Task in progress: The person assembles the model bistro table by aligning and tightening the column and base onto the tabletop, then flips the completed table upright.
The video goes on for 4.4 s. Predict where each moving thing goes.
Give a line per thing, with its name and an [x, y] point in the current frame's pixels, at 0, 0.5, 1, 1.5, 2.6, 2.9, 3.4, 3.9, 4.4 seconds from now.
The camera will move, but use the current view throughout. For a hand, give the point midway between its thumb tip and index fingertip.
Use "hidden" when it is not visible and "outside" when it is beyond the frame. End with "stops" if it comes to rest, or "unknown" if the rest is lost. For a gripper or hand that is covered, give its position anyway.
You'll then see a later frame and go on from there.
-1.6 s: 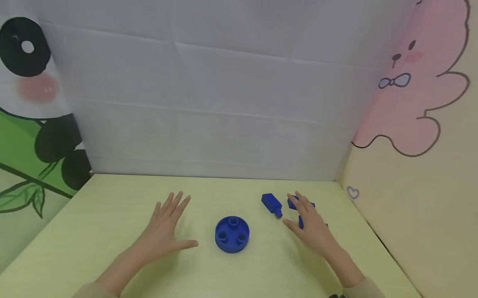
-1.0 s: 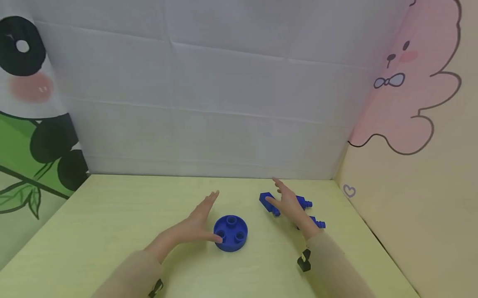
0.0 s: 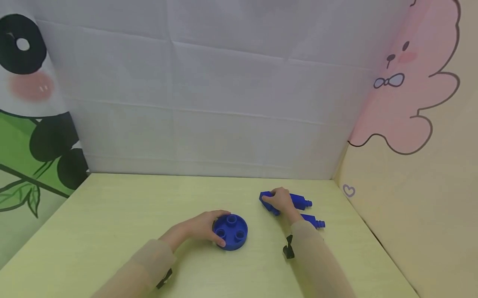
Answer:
blue square leg with threaded tip: [270, 202] [267, 195] [267, 188] [260, 196] [243, 217] [242, 217] [238, 219] stops
right hand: [260, 196] [260, 187] [259, 179] [251, 187] [232, 213] [230, 214] [227, 217] [224, 215] [229, 214]

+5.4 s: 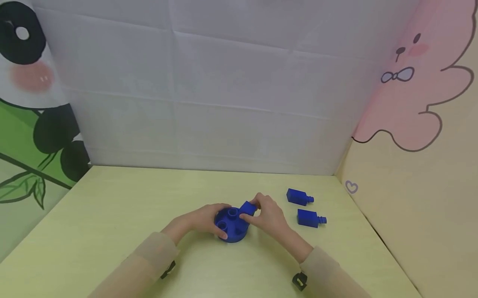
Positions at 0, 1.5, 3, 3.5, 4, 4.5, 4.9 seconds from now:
blue square leg with threaded tip: [246, 212] [250, 219] [241, 220] [239, 218] [238, 220] [237, 219] [241, 215]
right hand: [239, 210] [238, 215] [230, 219] [228, 212] stops

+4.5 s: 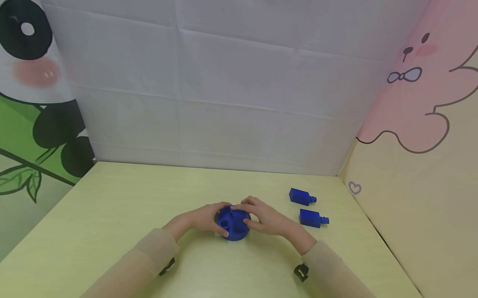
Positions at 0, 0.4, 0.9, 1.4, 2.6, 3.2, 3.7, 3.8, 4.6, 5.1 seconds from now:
blue square leg with threaded tip: [240, 219] [243, 214] [244, 213] [245, 217] [250, 216] stops
left hand: [224, 218] [224, 218] [224, 219] [224, 219] [224, 218] [224, 219] [224, 219] [224, 219] [229, 212] [244, 214]
right hand: [231, 214] [231, 212] [232, 209] [237, 209] [238, 216] [243, 217] [242, 219] [242, 220] [260, 212] [287, 211]

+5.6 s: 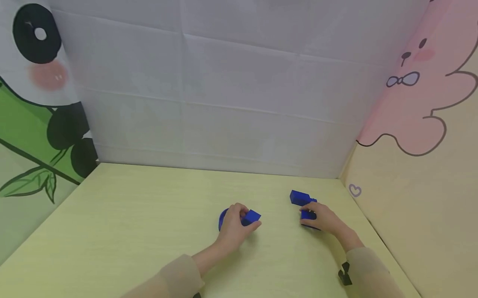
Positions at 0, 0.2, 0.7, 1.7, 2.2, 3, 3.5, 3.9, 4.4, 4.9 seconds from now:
blue square leg with threaded tip: [251, 218] [251, 218] [248, 218] [236, 218] [230, 217] [224, 212] [224, 209] stops
blue square leg with threaded tip: [309, 219] [309, 218] [303, 210] [274, 193] [261, 200] [250, 206] stops
left hand: [248, 216] [248, 216] [244, 217] [232, 217] [225, 215] [217, 206] stops
right hand: [294, 215] [293, 214] [289, 201] [269, 185] [257, 195] [247, 203] [248, 206] [247, 210] [246, 209] [245, 205]

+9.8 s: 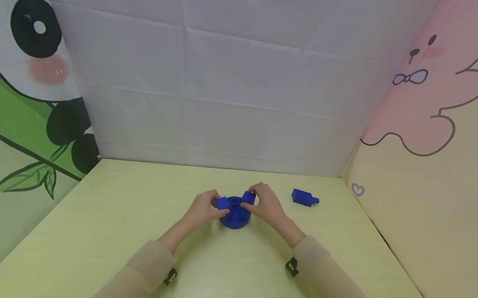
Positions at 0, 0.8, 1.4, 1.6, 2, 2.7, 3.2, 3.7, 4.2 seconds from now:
right hand: [238, 198] [240, 199] [241, 200] [241, 201] [241, 203] [241, 206] [242, 208] [242, 206] [269, 189]

